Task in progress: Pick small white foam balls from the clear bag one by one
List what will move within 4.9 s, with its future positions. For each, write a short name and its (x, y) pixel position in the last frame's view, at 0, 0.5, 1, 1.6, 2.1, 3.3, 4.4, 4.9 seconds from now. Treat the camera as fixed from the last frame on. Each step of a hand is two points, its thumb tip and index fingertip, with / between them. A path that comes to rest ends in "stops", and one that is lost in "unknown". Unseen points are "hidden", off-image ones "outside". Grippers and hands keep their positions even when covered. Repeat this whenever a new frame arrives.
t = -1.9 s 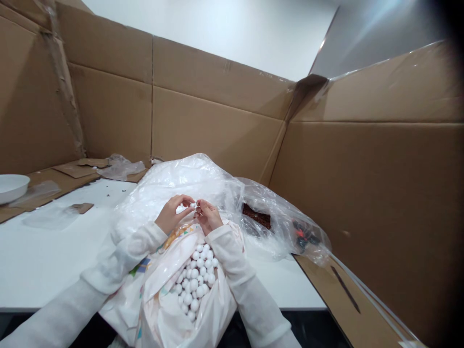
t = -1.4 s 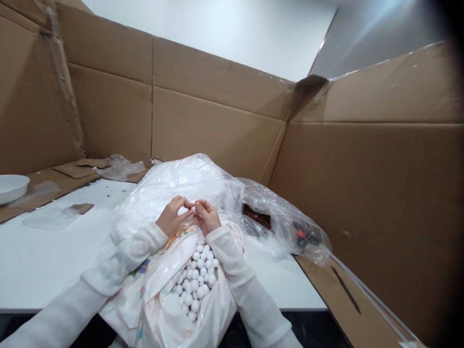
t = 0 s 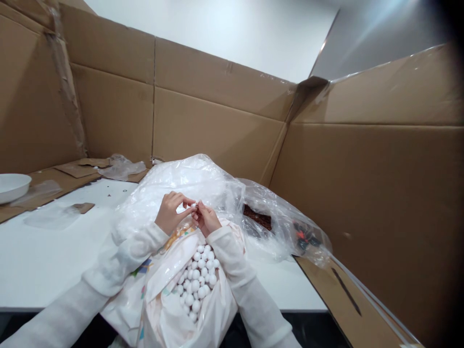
small white foam ball: (195, 206) (194, 207) (193, 208) (192, 203) (188, 227) hidden hidden hidden
small white foam ball: hidden hidden hidden hidden hidden (177, 209) (193, 210) (194, 210)
left hand: (196, 207)/(194, 205) (197, 208)/(193, 207) (195, 206)/(193, 208) (194, 206)/(191, 200) (189, 231)/(193, 230) (177, 213)/(179, 212) (196, 213)/(190, 213) (197, 213)/(190, 211)
right hand: (200, 201)/(193, 208) (198, 202)/(191, 208) (195, 205)/(190, 210) (212, 196)/(199, 199) (194, 217)/(195, 219) (198, 202)/(200, 206) (198, 206)/(196, 209) (197, 206)/(197, 208)

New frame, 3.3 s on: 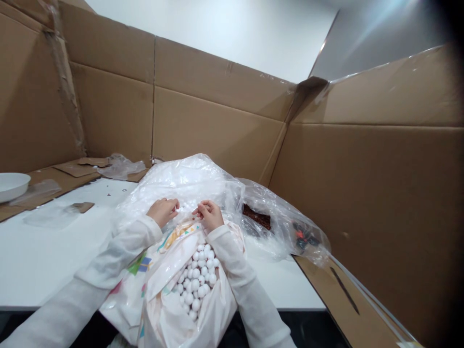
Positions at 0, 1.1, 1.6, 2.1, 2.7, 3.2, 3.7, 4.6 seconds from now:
pinkish printed plastic bag of balls: (186, 285) (186, 285) (186, 285) (186, 285) (186, 285) (186, 285) (186, 285) (191, 277)
small white foam ball: (177, 209) (193, 210) (193, 210) (193, 210) (193, 208) (194, 206) (194, 206) hidden
left hand: (176, 212)/(178, 211) (196, 213)/(190, 212) (197, 212)/(190, 211) (196, 211)/(190, 209) (194, 209)/(190, 208) (195, 207)/(193, 204) (195, 208)/(193, 207) (205, 288)/(206, 287)
right hand: (197, 202)/(200, 206) (198, 206)/(196, 209) (197, 205)/(197, 207) (197, 205)/(196, 208) (196, 203)/(197, 207) (199, 200)/(187, 210) (198, 203)/(189, 214) outside/(205, 305)

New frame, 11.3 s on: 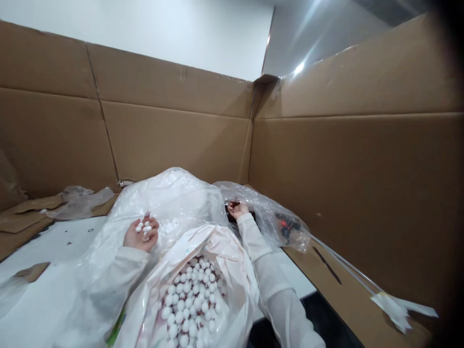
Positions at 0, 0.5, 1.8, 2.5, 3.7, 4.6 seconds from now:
handful of white foam balls: (144, 228) (142, 232) (153, 234) (166, 241) hidden (175, 238)
bunch of small brown stems: (233, 205) (238, 209) (232, 203) (195, 221) (183, 229) (188, 228)
left hand: (145, 220)/(146, 214) (142, 222)/(146, 219) (156, 219)/(155, 225) (174, 219)/(171, 236) (173, 221)/(176, 244) (175, 221)/(174, 244)
right hand: (236, 199)/(236, 201) (238, 203)/(238, 203) (228, 198)/(229, 198) (191, 218)/(196, 223) (176, 227)/(185, 235) (185, 215)/(189, 231)

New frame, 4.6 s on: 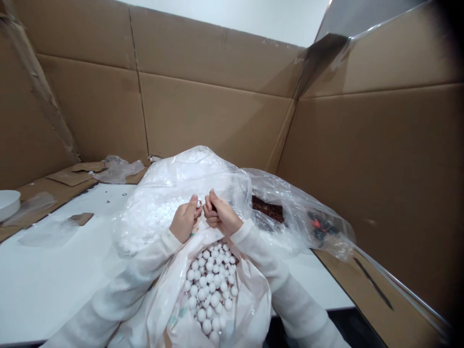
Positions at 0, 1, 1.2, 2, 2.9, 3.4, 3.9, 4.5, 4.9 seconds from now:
left hand: (199, 195)/(195, 217) (198, 197)/(197, 221) (195, 196)/(197, 223) (205, 211)/(197, 222) (199, 195)/(197, 215) (200, 198)/(198, 213) (197, 198)/(196, 214) (200, 200)/(200, 211) (208, 205)/(204, 207)
right hand: (210, 191)/(212, 208) (201, 199)/(205, 211) (199, 201)/(203, 214) (215, 197)/(215, 198) (205, 198)/(201, 202) (203, 200)/(200, 203) (206, 198)/(196, 200) (204, 199)/(203, 200) (208, 196)/(209, 205)

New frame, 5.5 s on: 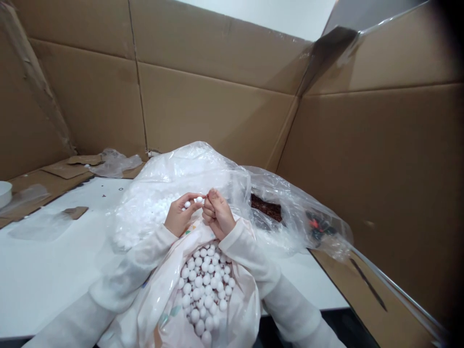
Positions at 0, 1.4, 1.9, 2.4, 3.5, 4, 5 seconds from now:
left hand: (203, 202)/(204, 198) (207, 207)/(196, 210) (207, 207)/(196, 210) (207, 209)/(196, 212) (206, 208)/(197, 213) (218, 257)/(202, 243) (186, 189)/(192, 192)
right hand: (212, 189)/(212, 200) (206, 193)/(210, 204) (206, 193)/(211, 205) (204, 195)/(211, 204) (203, 193)/(208, 206) (216, 196)/(218, 197) (213, 190)/(207, 195)

